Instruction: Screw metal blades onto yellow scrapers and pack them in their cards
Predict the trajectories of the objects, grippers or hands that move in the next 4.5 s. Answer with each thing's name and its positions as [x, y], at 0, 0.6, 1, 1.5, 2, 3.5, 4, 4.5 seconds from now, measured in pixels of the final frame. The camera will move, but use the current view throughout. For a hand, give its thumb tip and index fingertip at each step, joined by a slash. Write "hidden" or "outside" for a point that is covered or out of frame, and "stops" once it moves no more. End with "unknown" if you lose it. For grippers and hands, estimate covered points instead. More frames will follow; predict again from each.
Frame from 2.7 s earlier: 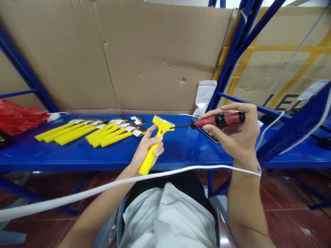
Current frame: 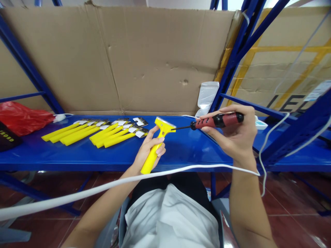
red and black screwdriver: [212, 122] [216, 121] [256, 110] [263, 110] [251, 113] [210, 128] [209, 126] [210, 125]
right hand: [199, 131]/[223, 112] [201, 132]/[226, 111] [252, 114]/[286, 104] [265, 115]/[297, 106] [246, 118]/[283, 108] [191, 141]/[224, 120] [194, 139]/[223, 116] [197, 136]/[227, 113]

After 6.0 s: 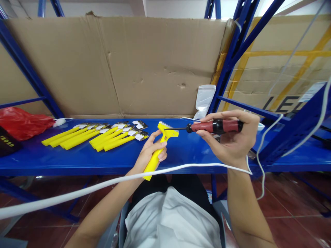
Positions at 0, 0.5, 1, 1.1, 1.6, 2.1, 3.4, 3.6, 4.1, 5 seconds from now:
right hand: [192, 137]/[222, 115] [195, 134]/[222, 115] [193, 136]/[223, 113] [193, 137]/[222, 114] [194, 137]/[219, 114] [195, 135]/[220, 113] [195, 136]/[218, 116] [194, 136]/[218, 118] [194, 134]/[218, 116] [199, 137]/[218, 115]

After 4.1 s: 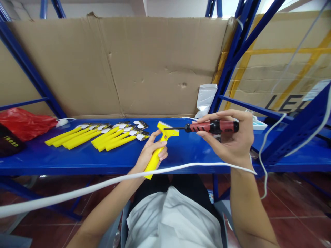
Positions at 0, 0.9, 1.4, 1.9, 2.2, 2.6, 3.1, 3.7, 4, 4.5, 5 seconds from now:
right hand: [195, 135]/[219, 116] [200, 137]/[219, 115] [205, 139]/[221, 117] [202, 137]/[220, 118] [200, 136]/[221, 117] [199, 136]/[224, 117] [200, 135]/[220, 118] [199, 136]/[219, 118] [198, 133]/[221, 113] [195, 135]/[217, 117] [197, 132]/[216, 116]

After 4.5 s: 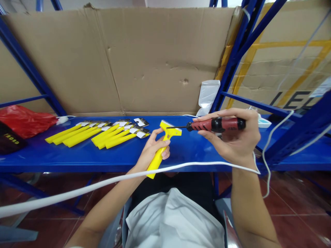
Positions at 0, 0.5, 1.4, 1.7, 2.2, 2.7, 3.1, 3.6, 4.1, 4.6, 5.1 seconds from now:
yellow scraper with metal blade: [162, 147] [163, 148] [164, 123] [167, 125] [179, 133] [189, 125] [174, 114] [169, 118] [184, 125] [210, 122] [209, 117]
red and black screwdriver: [209, 125] [211, 123] [261, 92] [258, 92] [220, 111] [228, 107] [242, 99] [228, 104] [218, 108] [248, 100] [232, 102]
left hand: [172, 141]/[165, 130] [173, 142]/[165, 131] [171, 116]/[164, 109] [174, 119]/[169, 112] [189, 131]/[184, 123] [190, 137]/[185, 124] [173, 117]/[179, 122] [168, 113]/[182, 121] [180, 128]/[185, 133] [182, 130]/[182, 130] [149, 123]/[144, 118]
right hand: [197, 134]/[221, 114] [199, 130]/[220, 113] [251, 102]/[262, 99] [255, 99]/[248, 105] [204, 119]/[206, 117] [209, 116]/[215, 120] [223, 106]/[222, 110] [211, 110]/[212, 116] [200, 117]/[204, 120] [211, 114]/[225, 116] [207, 112]/[214, 114]

